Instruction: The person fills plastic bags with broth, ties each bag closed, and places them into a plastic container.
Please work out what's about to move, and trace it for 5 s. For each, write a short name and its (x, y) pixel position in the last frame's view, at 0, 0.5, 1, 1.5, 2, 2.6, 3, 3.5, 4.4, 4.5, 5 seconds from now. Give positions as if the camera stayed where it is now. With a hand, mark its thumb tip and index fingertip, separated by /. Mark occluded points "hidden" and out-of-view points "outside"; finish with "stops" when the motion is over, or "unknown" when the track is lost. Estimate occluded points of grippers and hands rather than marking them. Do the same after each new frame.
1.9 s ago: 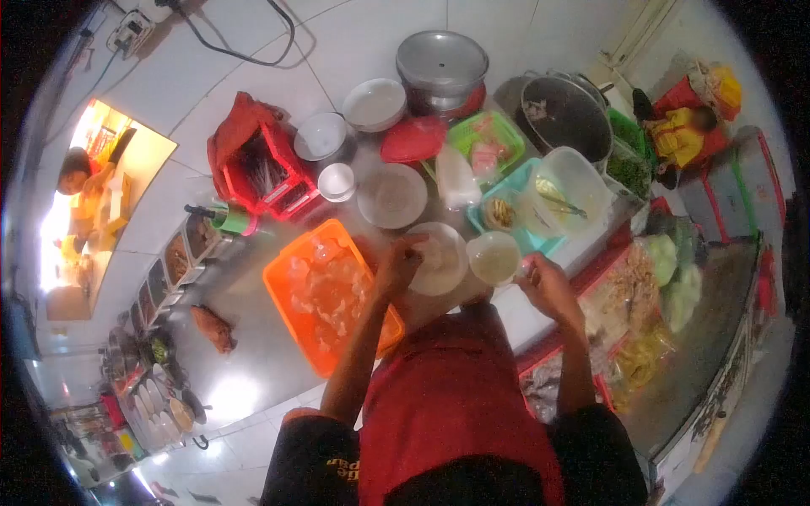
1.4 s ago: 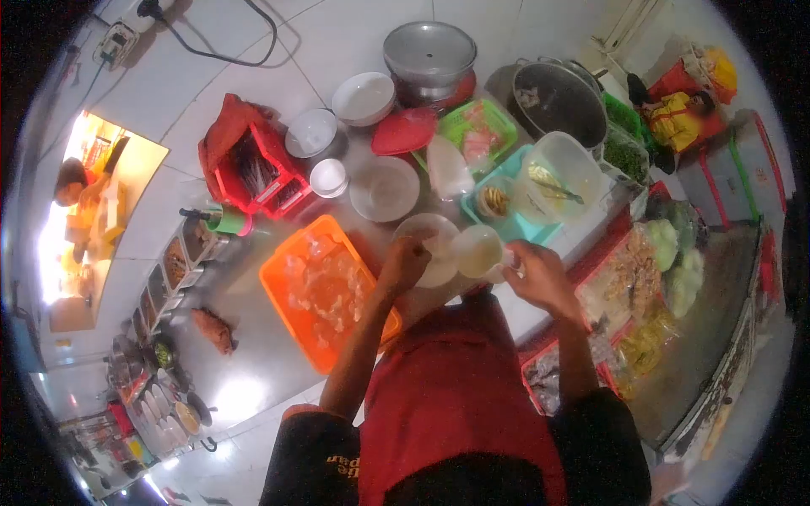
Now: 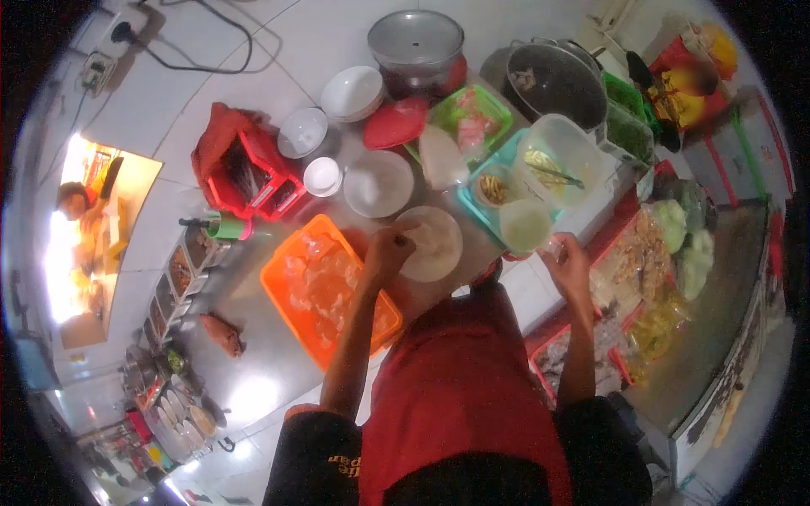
small clear plastic bag: (425, 242) (424, 241) (421, 248) (418, 246) (419, 241) (426, 233) (421, 245) (417, 245) (405, 246) (398, 236) (364, 259)
left hand: (410, 244)/(415, 223) (407, 241)/(412, 225) (407, 248)/(413, 232) (413, 240)/(407, 238) (411, 234)/(408, 226) (426, 242)/(421, 233) (425, 247)/(422, 237) (412, 250)/(406, 248) (399, 247)/(392, 237) (397, 240)/(392, 234) (360, 258)/(362, 249)
right hand: (543, 251)/(552, 241) (546, 249)/(555, 237) (421, 230)/(424, 234) (425, 231)/(427, 226) (421, 235)/(420, 224) (435, 222)/(429, 216) (431, 246)/(421, 233) (434, 238)/(430, 233) (413, 237)/(414, 237) (401, 231)/(410, 225) (357, 250)/(363, 253)

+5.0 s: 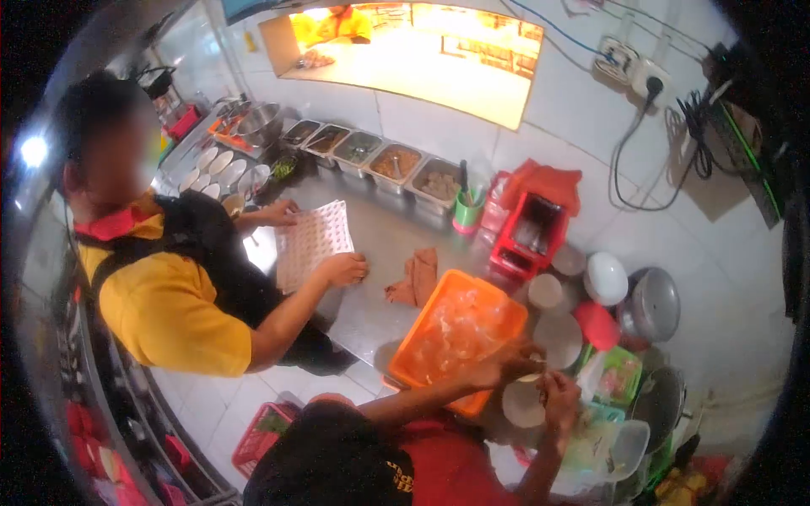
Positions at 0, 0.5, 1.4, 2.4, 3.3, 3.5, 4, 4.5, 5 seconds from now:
small clear plastic bag: (538, 377) (501, 347) (479, 339) (478, 345) (470, 351) (473, 350) hidden hidden hidden
left hand: (533, 371)/(541, 370) (500, 349)/(499, 332) (472, 342)/(474, 340) (470, 341)/(474, 330) (471, 354)/(477, 347) (470, 350)/(477, 342) (441, 346)/(445, 330) (444, 352)/(444, 348) (463, 360)/(463, 356)
right hand: (548, 373)/(544, 376) (505, 351)/(506, 349) (489, 344)/(490, 349) (483, 349)/(485, 344) (479, 353)/(483, 348) (481, 351)/(484, 346) (593, 351)/(598, 349) (617, 365)/(621, 365) (619, 352)/(621, 351)

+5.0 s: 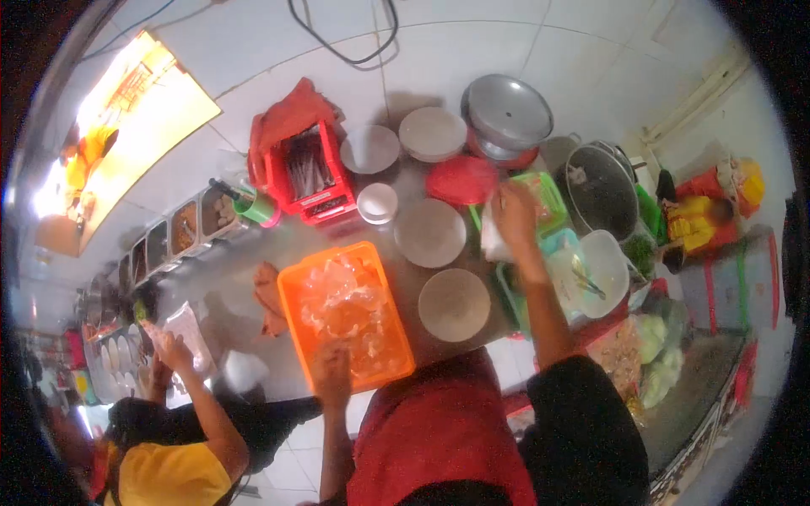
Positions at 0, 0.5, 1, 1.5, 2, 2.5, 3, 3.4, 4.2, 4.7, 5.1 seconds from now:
small clear plastic bag: hidden hidden hidden (514, 185) (493, 202) (424, 311) (431, 314) (408, 316) (445, 331) (451, 335) (448, 325)
left hand: (346, 348)/(345, 342) (421, 344)/(424, 337) (387, 344)/(395, 341) (392, 342)/(400, 340) (423, 320)/(428, 319) (412, 276)/(425, 272) (412, 309)/(418, 308) (362, 295)/(367, 289) (427, 325)/(422, 308) (441, 331)/(444, 324) (423, 313)/(433, 307)
right hand: (497, 197)/(499, 193) (507, 198)/(508, 189) (500, 191)/(502, 187) (501, 198)/(510, 188) (495, 217)/(492, 203) (427, 356)/(427, 341) (439, 325)/(438, 301) (438, 324)/(437, 319) (464, 325)/(463, 326) (458, 329)/(461, 326) (465, 316)/(467, 320)

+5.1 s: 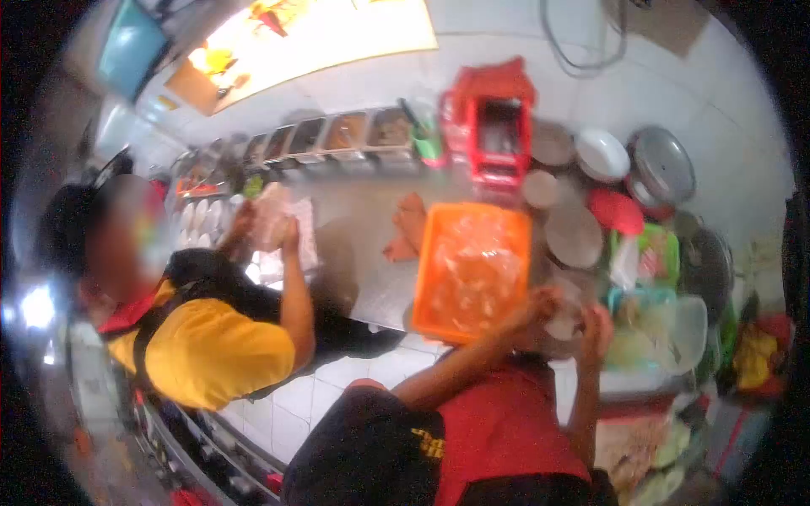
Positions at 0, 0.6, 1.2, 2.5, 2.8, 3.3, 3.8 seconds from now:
translucent plastic measuring cup: (629, 349) (629, 349) (629, 349) (629, 349) (629, 349) (629, 349) (599, 344)
left hand: (549, 295)/(557, 295) (564, 300)/(565, 294) (560, 306)/(563, 297) (562, 313)/(571, 313) (556, 305)/(564, 300) (569, 301)/(574, 297) (578, 317)/(584, 314)
right hand: (585, 311)/(584, 315) (580, 305)/(581, 299) (571, 305)/(574, 303) (568, 324)/(578, 312) (616, 359)/(631, 345) (623, 379)/(628, 382) (610, 373)/(623, 365)

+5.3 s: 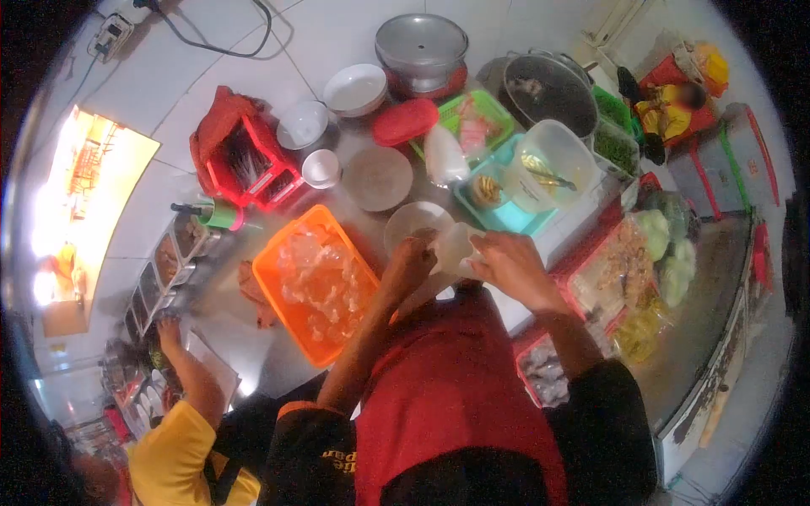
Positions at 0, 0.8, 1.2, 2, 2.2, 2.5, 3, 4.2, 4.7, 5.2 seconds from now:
translucent plastic measuring cup: (458, 249) (447, 241) (445, 240) (517, 220) stops
small clear plastic bag: (432, 250) (427, 247) (425, 247) (418, 235) (420, 235) (421, 234) (425, 232) (417, 234) (416, 239) (425, 230)
left hand: (431, 253)/(438, 235) (421, 248)/(427, 229) (421, 246)/(425, 229) (397, 231)/(407, 218) (401, 232)/(409, 220) (400, 232)/(411, 219) (402, 228)/(413, 221) (405, 230)/(398, 231) (417, 230)/(411, 222) (429, 238)/(425, 228)
right hand: (475, 263)/(477, 243) (462, 252)/(467, 237) (459, 247)/(464, 231) (538, 243)/(547, 240) (541, 243)/(551, 240) (539, 247)/(550, 243) (448, 221)/(441, 216) (423, 212)/(423, 206) (417, 235)/(410, 225) (426, 224)/(432, 227)

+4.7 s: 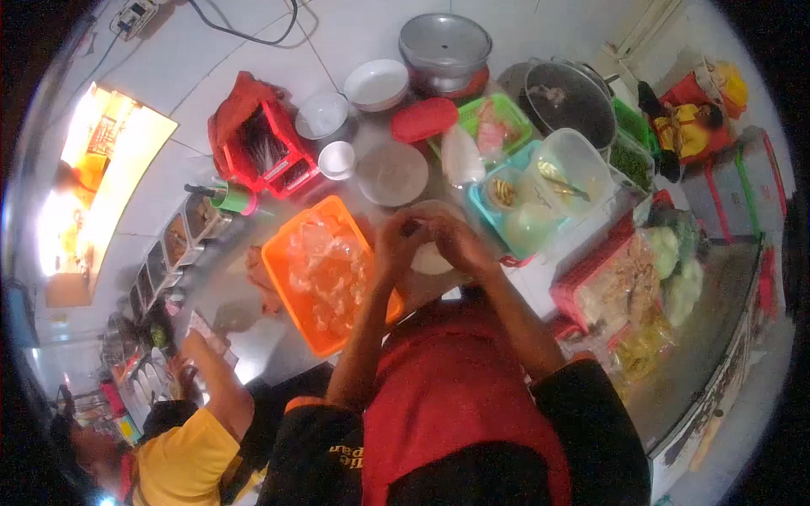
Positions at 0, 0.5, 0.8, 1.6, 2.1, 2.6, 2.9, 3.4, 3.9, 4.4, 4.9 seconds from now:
small clear plastic bag: (428, 237) (437, 229) (438, 227) (438, 224) (448, 223) (352, 251) (319, 291) (310, 315) (298, 314) (306, 323) (310, 322)
left hand: (429, 228)/(423, 220) (440, 237)/(437, 227) (440, 233)/(438, 222) (434, 238)/(436, 228) (439, 207)/(438, 207) (356, 259)/(354, 251) (311, 293)/(310, 286) (307, 319)/(305, 314) (299, 313)/(297, 312) (306, 326)/(304, 321) (311, 320)/(312, 315)
right hand: (429, 233)/(422, 222) (438, 222)/(444, 226) (455, 212)/(454, 213) (453, 231)/(450, 226) (470, 227)/(460, 220) (364, 246)/(372, 236) (323, 279)/(328, 283) (308, 307)/(310, 308) (306, 313)/(300, 308) (306, 323)/(310, 317) (310, 319)/(308, 314)

